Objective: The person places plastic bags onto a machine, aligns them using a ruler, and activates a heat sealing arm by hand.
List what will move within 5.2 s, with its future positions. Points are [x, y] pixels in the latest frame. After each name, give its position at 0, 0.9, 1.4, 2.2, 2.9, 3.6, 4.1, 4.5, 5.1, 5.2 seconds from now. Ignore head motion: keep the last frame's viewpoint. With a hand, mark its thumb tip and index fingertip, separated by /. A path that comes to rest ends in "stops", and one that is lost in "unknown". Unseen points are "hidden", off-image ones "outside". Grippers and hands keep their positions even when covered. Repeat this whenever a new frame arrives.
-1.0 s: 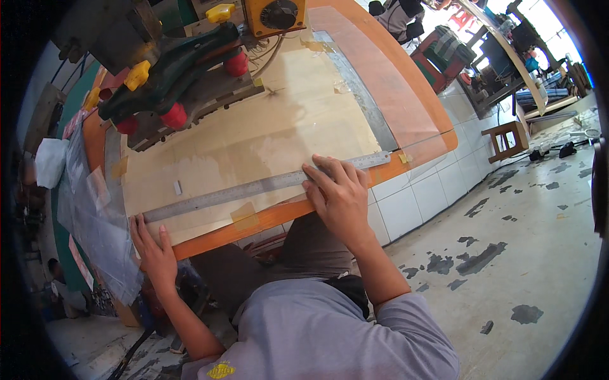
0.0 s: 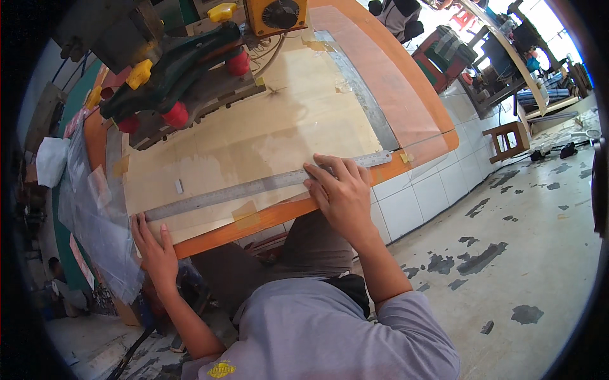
long steel ruler: [263, 184] [254, 187] [128, 208] [72, 247] hidden hidden hidden hidden hidden hidden
clear plastic bag: [266, 170] [266, 170] [266, 170] [251, 164] [431, 132] [416, 108] [418, 100] hidden hidden hidden
left hand: [160, 224]/[139, 211] [161, 226]/[138, 214] [213, 258]/[216, 245] [80, 256]/[77, 259] [80, 247]/[71, 244] [113, 233]/[100, 221] [106, 185]/[99, 163] [176, 100]/[184, 90] [183, 98]/[187, 96] [181, 98]/[185, 96]
right hand: [311, 181]/[310, 164] [310, 176]/[311, 163] [250, 265]/[231, 255] [299, 149]/[297, 118] [446, 114]/[449, 117] [442, 103]/[439, 107] [433, 97]/[438, 91] [326, 173]/[338, 156] [335, 178]/[348, 168] [336, 178]/[350, 169]

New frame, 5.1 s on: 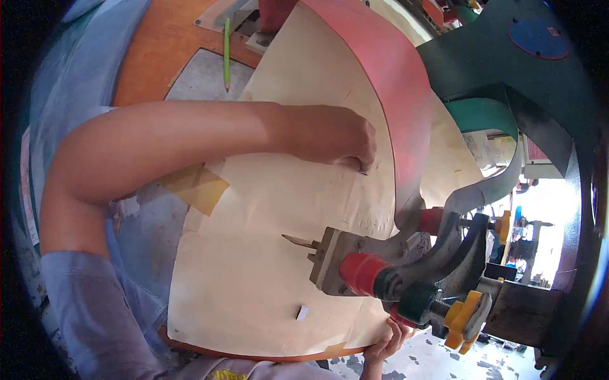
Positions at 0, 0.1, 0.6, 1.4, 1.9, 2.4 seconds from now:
right hand: [388, 335]/[389, 320] [389, 335]/[389, 321] [384, 327]/[392, 317] [392, 319]/[407, 308] [381, 338]/[384, 321] [381, 338]/[383, 321]

